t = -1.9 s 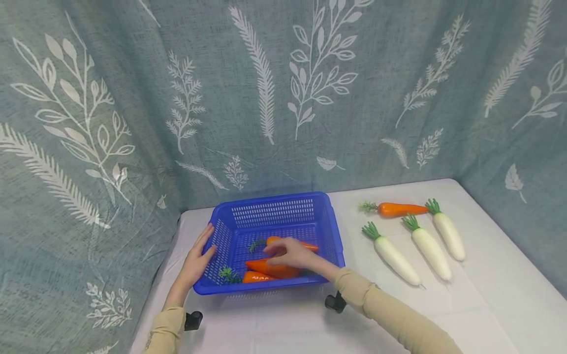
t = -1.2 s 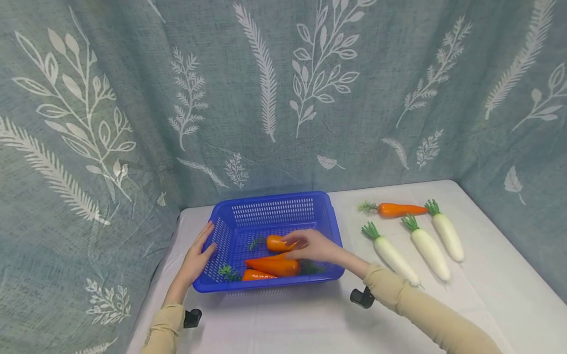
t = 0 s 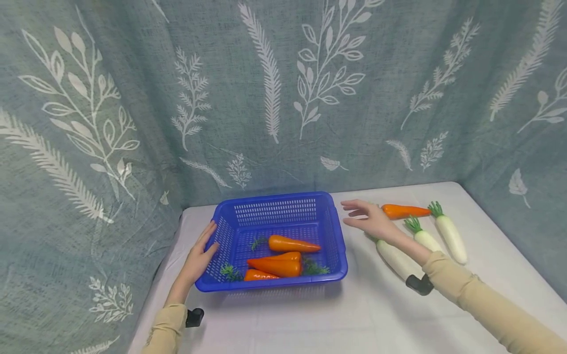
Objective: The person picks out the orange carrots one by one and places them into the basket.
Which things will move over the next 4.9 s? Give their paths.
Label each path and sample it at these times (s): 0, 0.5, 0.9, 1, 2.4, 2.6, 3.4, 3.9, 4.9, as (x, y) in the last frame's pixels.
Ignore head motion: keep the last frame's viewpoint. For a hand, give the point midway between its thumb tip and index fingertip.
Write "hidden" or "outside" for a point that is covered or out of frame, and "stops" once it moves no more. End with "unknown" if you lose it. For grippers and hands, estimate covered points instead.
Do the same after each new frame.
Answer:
orange carrot with green leaves: (401, 211) (401, 211) (401, 211) (401, 211) (393, 212) stops
right hand: (330, 211) (357, 199) (368, 196) (369, 197) (367, 210) (369, 211) stops

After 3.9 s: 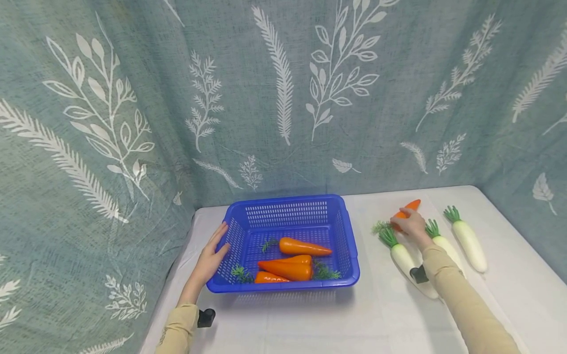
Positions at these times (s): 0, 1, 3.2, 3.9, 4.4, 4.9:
orange carrot with green leaves: (404, 214) (405, 216) (402, 208) (393, 201) (386, 200) (371, 201)
right hand: (383, 214) (385, 213) (390, 205) (385, 202) (378, 200) (365, 201)

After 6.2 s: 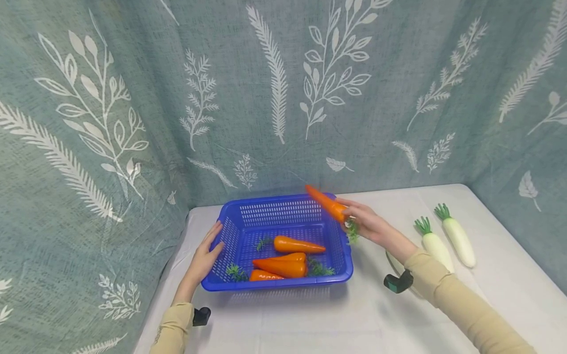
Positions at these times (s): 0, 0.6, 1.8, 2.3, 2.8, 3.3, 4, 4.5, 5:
orange carrot with green leaves: (328, 204) (309, 213) (285, 233) (283, 242) (280, 246) (280, 245) (276, 254) stops
right hand: (326, 206) (307, 212) (280, 230) (276, 238) (275, 244) (279, 244) (277, 247) (278, 242) (281, 239)

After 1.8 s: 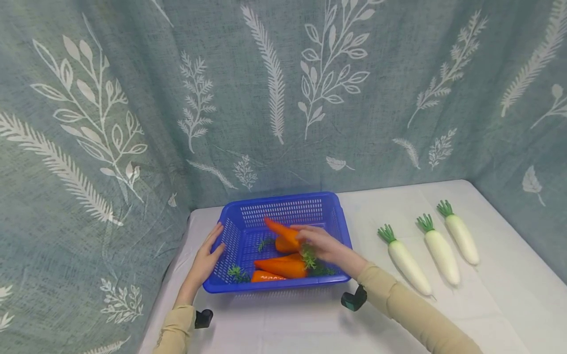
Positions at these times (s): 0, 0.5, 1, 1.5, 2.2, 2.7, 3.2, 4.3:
orange carrot with green leaves: (286, 234) (284, 243) (281, 247) (281, 246) (277, 255) stops
right hand: (282, 231) (278, 238) (276, 245) (280, 245) (279, 248) (279, 243) (282, 240) (332, 217)

